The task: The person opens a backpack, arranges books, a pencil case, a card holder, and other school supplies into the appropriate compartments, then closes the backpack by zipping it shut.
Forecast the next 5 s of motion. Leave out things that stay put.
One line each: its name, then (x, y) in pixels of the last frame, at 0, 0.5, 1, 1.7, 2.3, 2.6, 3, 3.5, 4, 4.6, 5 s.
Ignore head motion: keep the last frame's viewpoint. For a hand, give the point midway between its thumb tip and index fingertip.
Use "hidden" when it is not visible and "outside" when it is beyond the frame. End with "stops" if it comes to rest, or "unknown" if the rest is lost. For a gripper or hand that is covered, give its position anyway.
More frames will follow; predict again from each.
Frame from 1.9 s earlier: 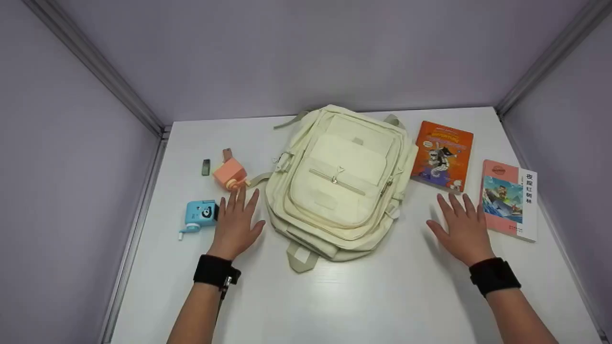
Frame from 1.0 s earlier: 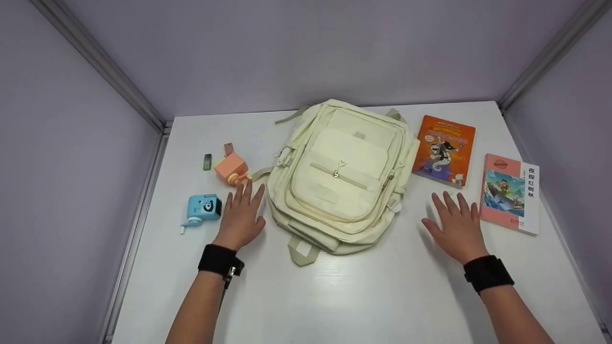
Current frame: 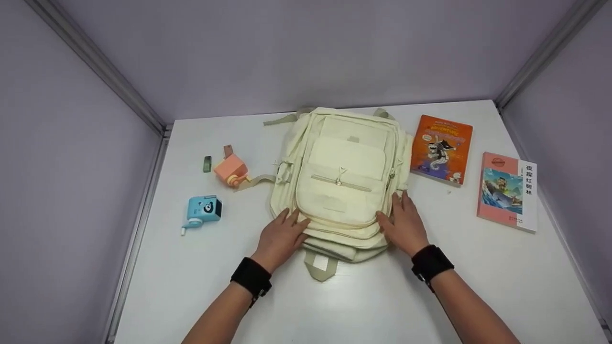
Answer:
left hand: (309, 225) (327, 239) (333, 247) (330, 248) (291, 208) (282, 196) (289, 194) (282, 197) (281, 197) (280, 202) (278, 207)

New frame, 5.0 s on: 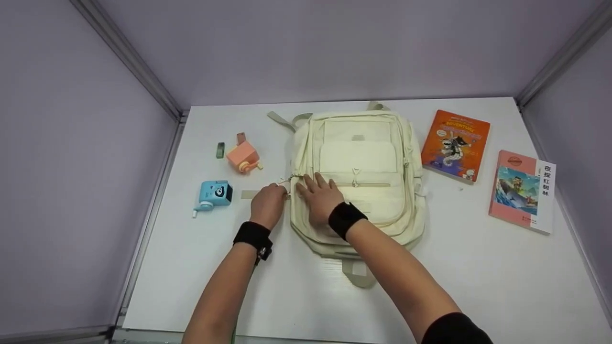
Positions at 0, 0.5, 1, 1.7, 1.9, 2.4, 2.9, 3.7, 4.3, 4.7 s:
left hand: (287, 195) (287, 201) (287, 207) (287, 219) (288, 220) (289, 218) (288, 219) (291, 224) (303, 237) (311, 237)
right hand: (307, 195) (306, 195) (305, 195) (306, 194) (307, 195) (325, 233) (326, 228) (329, 223) (328, 224) (328, 228)

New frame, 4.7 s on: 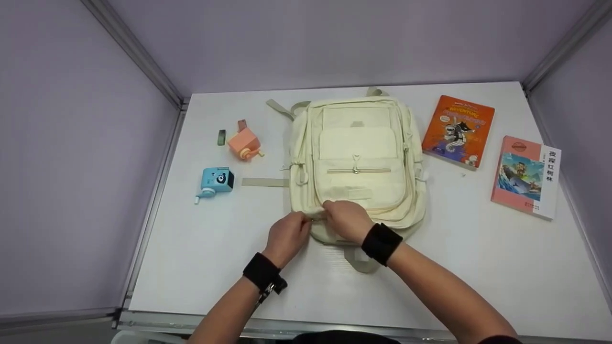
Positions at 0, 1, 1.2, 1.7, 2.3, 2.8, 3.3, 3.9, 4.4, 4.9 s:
left hand: (311, 223) (310, 221) (310, 220) (321, 220) (334, 221) (341, 221) (340, 219) (338, 221) (340, 223) (362, 226)
right hand: (328, 213) (360, 212) (358, 209) (356, 207) (353, 208) (354, 208) (369, 216) (389, 217) (385, 212) (378, 212)

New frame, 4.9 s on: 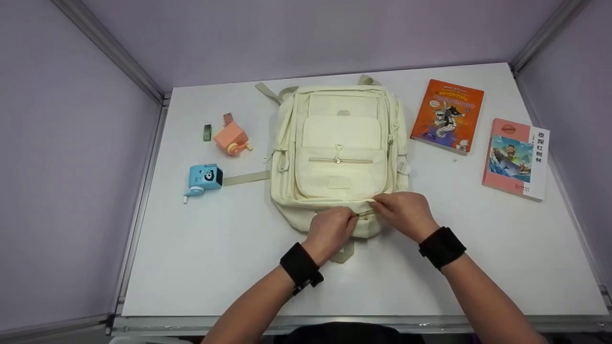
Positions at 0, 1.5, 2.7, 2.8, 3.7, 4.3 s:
left hand: (356, 217) (364, 221) (357, 203) (357, 204) (384, 211) (382, 206)
right hand: (371, 203) (367, 217) (384, 216) (389, 215) (390, 216) (394, 213)

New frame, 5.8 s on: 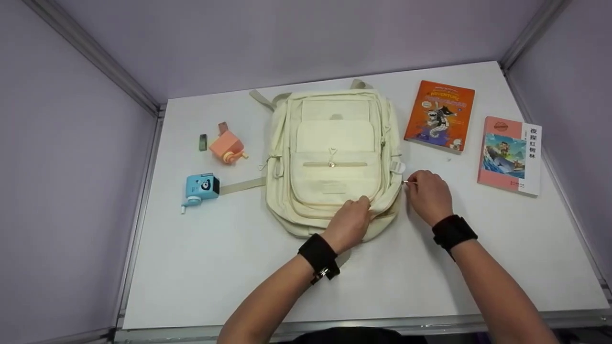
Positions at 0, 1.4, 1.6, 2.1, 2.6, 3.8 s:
left hand: (369, 210) (370, 213) (371, 213) (358, 218) (314, 202) (322, 172)
right hand: (407, 182) (405, 163) (384, 193) (375, 214) (377, 197) (423, 150)

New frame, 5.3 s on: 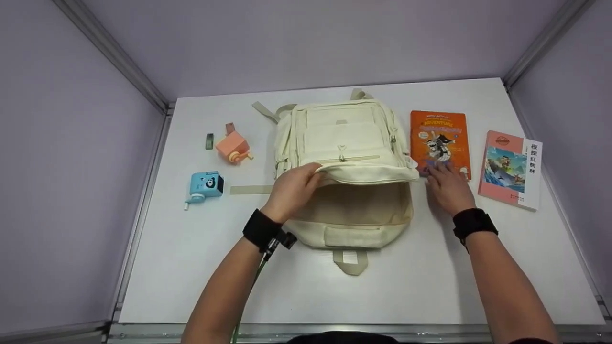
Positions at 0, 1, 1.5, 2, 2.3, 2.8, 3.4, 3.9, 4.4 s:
orange book: (440, 144) (440, 162) (440, 162) (440, 162) (440, 162) (439, 159) (459, 158) (462, 195) (421, 205)
left hand: (325, 174) (323, 178) (324, 180) (323, 181) (324, 181) (324, 179) (328, 168) (329, 166) (334, 165)
right hand: (427, 171) (452, 183) (449, 183) (452, 180) (452, 181) (457, 174) (480, 169) (492, 199) (453, 205)

